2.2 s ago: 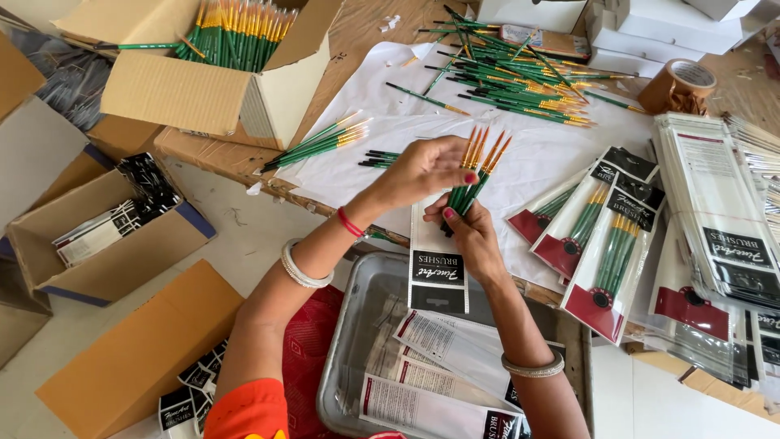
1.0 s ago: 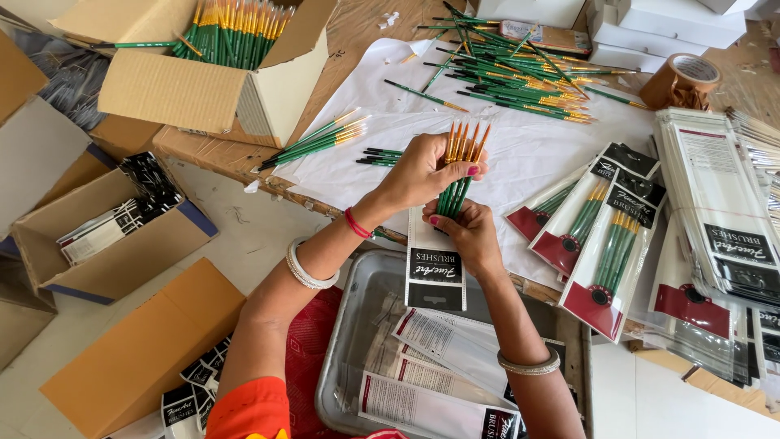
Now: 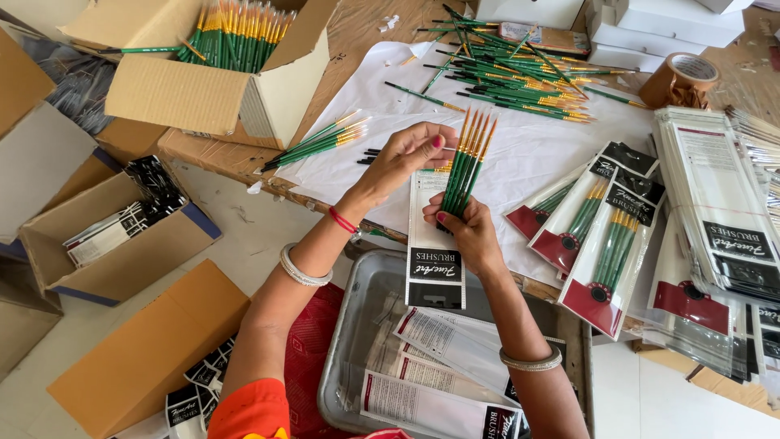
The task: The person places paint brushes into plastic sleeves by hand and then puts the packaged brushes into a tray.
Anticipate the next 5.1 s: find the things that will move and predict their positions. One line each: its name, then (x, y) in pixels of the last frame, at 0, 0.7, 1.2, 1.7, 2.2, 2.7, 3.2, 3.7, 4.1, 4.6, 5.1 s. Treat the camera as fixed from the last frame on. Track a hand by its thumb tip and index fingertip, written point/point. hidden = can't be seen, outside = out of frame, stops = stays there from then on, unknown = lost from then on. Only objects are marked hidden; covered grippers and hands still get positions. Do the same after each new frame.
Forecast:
bunch of green paint brushes: (464, 168) (421, 178) (510, 225) (507, 173) (459, 180) (558, 344) (605, 378) outside outside (569, 342) (523, 390)
bunch of green paint brushes: (375, 156) (375, 156) (375, 156) (413, 154) (398, 149) (404, 163) stops
clear printed plastic brush sleeve: (435, 241) (435, 241) (435, 241) (435, 241) (437, 229) (496, 326) outside outside outside outside outside
left hand: (438, 139)/(452, 138) (407, 113)/(404, 151) (467, 171)/(451, 213) (420, 163)/(416, 145) (403, 153)/(395, 147) (422, 248)/(413, 187) (491, 389)/(526, 367) (491, 401)/(507, 376) (503, 374)/(508, 358) (530, 382)/(524, 353) outside/(511, 415)
right hand: (440, 213)/(436, 202) (407, 257)/(451, 167) (526, 213)/(493, 207) (476, 174)/(489, 200) (442, 208)/(467, 212) (508, 339)/(522, 348) (546, 368)/(536, 356) outside/(614, 414) outside (766, 388)/(682, 348) (483, 430)/(480, 410)

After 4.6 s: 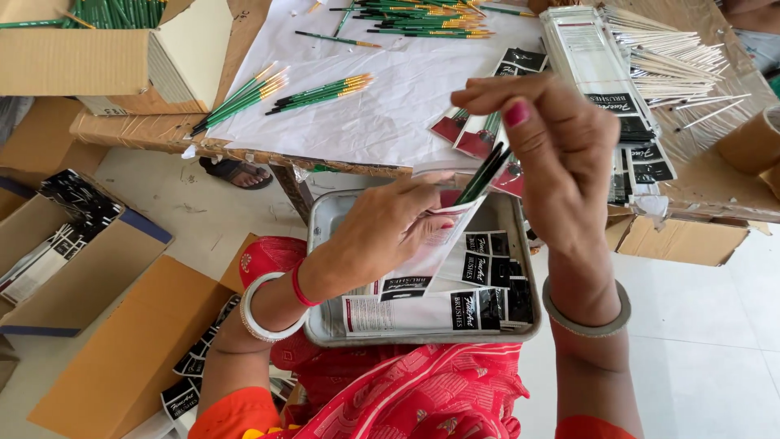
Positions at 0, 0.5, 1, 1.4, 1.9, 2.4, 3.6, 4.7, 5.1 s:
bunch of green paint brushes: (473, 189) (454, 250) hidden hidden hidden hidden (502, 91) stops
clear printed plastic brush sleeve: (429, 244) (447, 272) (436, 314) (436, 310) (449, 315) (437, 326) (498, 93) stops
clear printed plastic brush sleeve: hidden hidden hidden hidden hidden hidden (611, 101) (611, 69) (604, 70)
left hand: (445, 223)/(434, 199) (443, 272)/(427, 239) (434, 279)/(439, 264) (448, 272)/(456, 260) (445, 289)/(456, 254) (431, 296)/(427, 286) (369, 299)/(378, 292) (589, 145)/(585, 142) (582, 128)/(578, 139)
right hand: (529, 84)/(496, 98) (439, 308)/(433, 295) (439, 311)/(439, 290) (450, 270)/(445, 245) (622, 268)/(620, 262) (484, 297)/(487, 294) (571, 142)/(545, 140) (620, 197)/(616, 163) (620, 196)/(620, 153)

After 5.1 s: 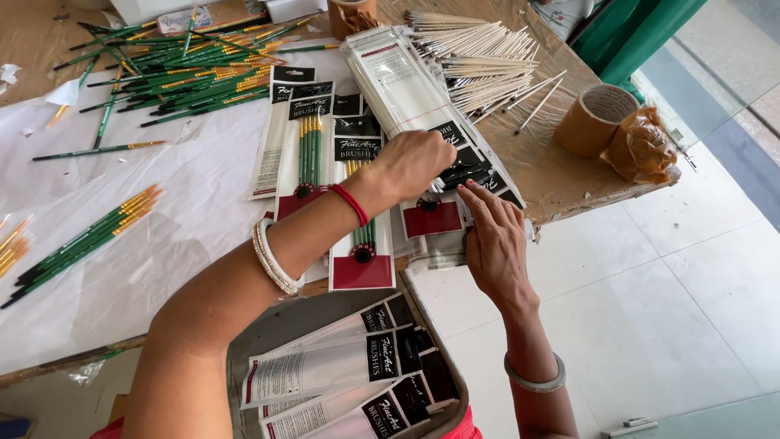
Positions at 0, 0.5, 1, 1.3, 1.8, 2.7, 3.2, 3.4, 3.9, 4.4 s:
bunch of green paint brushes: (85, 244) (85, 244) (85, 244) (85, 244) (85, 244) (91, 243) (190, 221) (276, 262) outside outside
clear printed plastic brush sleeve: (408, 104) (411, 272) outside outside outside outside outside outside outside outside
left hand: (422, 153)/(423, 166) (426, 246)/(434, 223) outside/(257, 335) (235, 408)/(103, 380) outside outside/(233, 438) outside/(231, 432) (229, 432)/(210, 397) (263, 434)/(244, 424) outside
right hand: (481, 230)/(462, 187) (434, 292)/(418, 242) (405, 433)/(342, 436) (314, 414)/(283, 386) (212, 370)/(237, 377) (92, 262)/(73, 240) (169, 210)/(200, 234) (250, 245)/(300, 286) outside outside/(321, 398)

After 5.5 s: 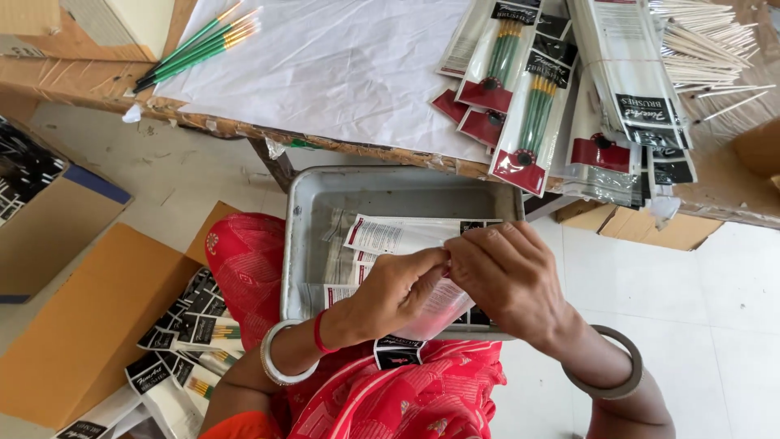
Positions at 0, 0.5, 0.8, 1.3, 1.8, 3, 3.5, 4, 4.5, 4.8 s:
clear printed plastic brush sleeve: (429, 311) (437, 293) (428, 297) (425, 299) (592, 317) (538, 56) stops
clear printed plastic brush sleeve: hidden hidden hidden hidden (672, 47) (633, 18) (632, 12) (626, 14) (738, 95) (562, 225)
left hand: (445, 271)/(451, 262) (425, 265)/(439, 225) (419, 272)/(416, 265) (399, 280)/(413, 274) (369, 264)/(374, 275) (584, 197)/(603, 179) (608, 109)/(653, 57) (628, 101)/(637, 96) (609, 171)/(624, 124) (495, 132)/(551, 135)
right hand: (453, 260)/(456, 237) (553, 266)/(549, 240) (480, 276)/(482, 271) (484, 292)/(470, 282) (553, 318)/(562, 311) (685, 77)/(692, 70) (686, 86)/(692, 76) (675, 70)/(694, 77) outside (498, 315)/(520, 310)

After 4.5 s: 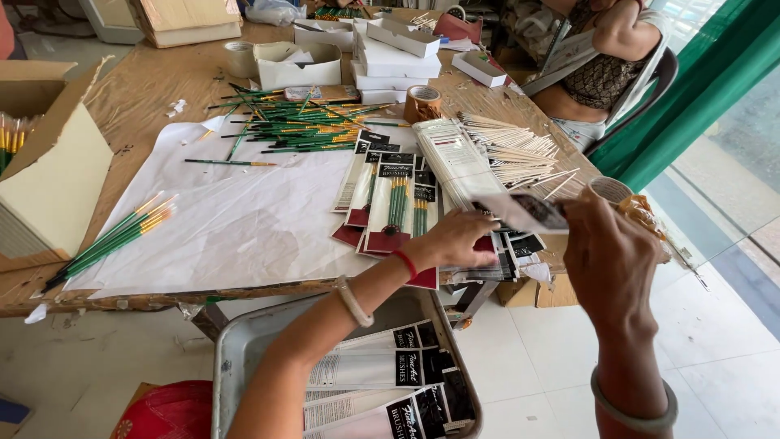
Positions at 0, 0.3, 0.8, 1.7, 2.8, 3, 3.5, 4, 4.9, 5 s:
bunch of green paint brushes: (112, 240) (112, 240) (112, 240) (112, 240) (288, 169) (346, 193) (353, 304) (330, 360) hidden hidden
clear printed plastic brush sleeve: (518, 212) (401, 334) (328, 371) (346, 436) (339, 403) (338, 397) (366, 422) (335, 392) (363, 410) (352, 412)
left hand: (498, 265)/(498, 226) (367, 267)/(425, 254) (300, 336)/(233, 298) (324, 436)/(319, 429) unknown
right hand: (569, 205)/(569, 215) (416, 428)/(433, 417) (343, 397)/(355, 377) (265, 356)/(269, 353) (242, 185)/(263, 186) (323, 191)/(337, 219) (318, 321)/(333, 333) (325, 401)/(336, 356) (370, 367)/(388, 343) (365, 354)/(365, 345)

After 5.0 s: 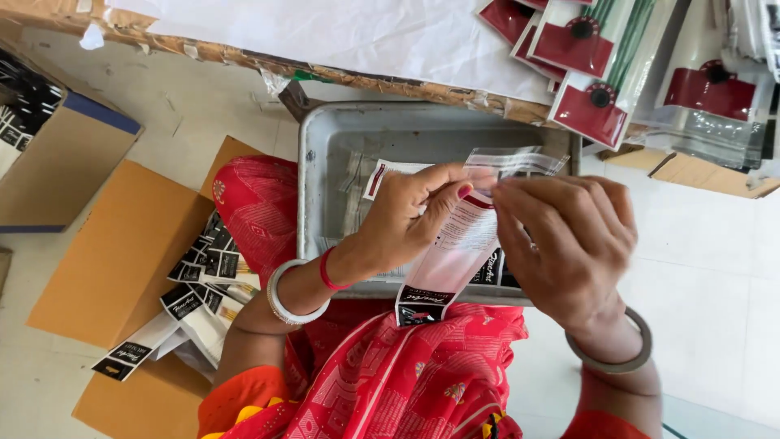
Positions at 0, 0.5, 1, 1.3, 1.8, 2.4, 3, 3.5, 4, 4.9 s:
bunch of green paint brushes: hidden hidden hidden hidden hidden (473, 209) outside outside hidden hidden
clear printed plastic brush sleeve: (461, 244) (455, 251) (432, 233) (435, 226) (425, 222) (498, 242) outside outside hidden hidden
grey plastic tray: (436, 202) (436, 202) (436, 202) (436, 202) (436, 202) (436, 202) (444, 187) (427, 194) (447, 166) (447, 166)
clear printed plastic brush sleeve: (452, 279) (452, 279) (452, 279) (452, 279) (452, 279) (452, 279) (452, 279) (452, 279) (386, 239) (364, 287)
left hand: (465, 188)/(484, 176) (458, 220)/(483, 193) (442, 200)/(459, 188) (432, 198)/(438, 193) (401, 212)/(413, 209) (357, 201)/(358, 209) (314, 173)/(295, 139) (292, 181)/(276, 150) (361, 223)/(356, 209) (437, 280)/(416, 218)
right hand: (518, 194)/(530, 185) (685, 195)/(682, 198) (510, 203)/(511, 199) (513, 206)/(517, 204) (505, 214)/(485, 210) (531, 264)/(532, 247) (570, 209)/(583, 204) (564, 245)/(555, 246) (474, 254)/(478, 232) (418, 267)/(428, 226)

